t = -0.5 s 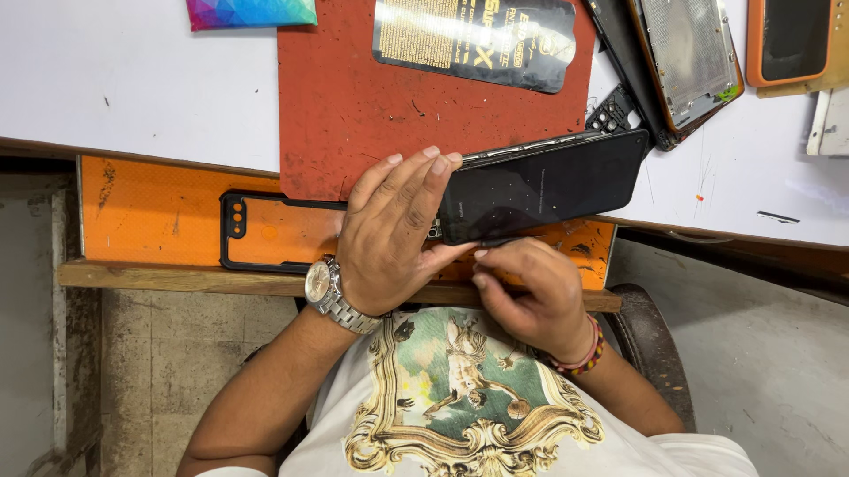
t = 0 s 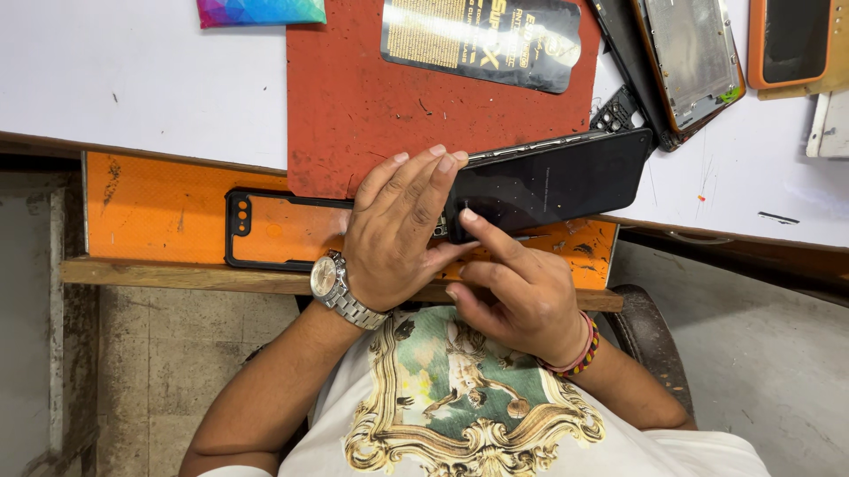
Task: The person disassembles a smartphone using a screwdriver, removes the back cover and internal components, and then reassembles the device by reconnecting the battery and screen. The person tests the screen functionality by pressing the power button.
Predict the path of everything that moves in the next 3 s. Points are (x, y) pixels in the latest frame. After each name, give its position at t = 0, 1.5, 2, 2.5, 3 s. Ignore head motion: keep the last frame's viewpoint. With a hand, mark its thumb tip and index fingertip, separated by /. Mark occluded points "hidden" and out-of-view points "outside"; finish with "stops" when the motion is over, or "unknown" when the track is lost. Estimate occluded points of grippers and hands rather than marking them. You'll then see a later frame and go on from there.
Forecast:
black smartphone with loose screen: (544, 186) (535, 181) (532, 182) (529, 194) (539, 199)
left hand: (477, 234)/(447, 157) (476, 231)/(434, 151) (483, 241)/(434, 154) (495, 263)/(439, 201) (481, 324)/(417, 183)
right hand: (452, 285)/(471, 274) (440, 295)/(462, 279) (483, 277)/(492, 277) (548, 235)/(514, 211) (534, 256)/(519, 223)

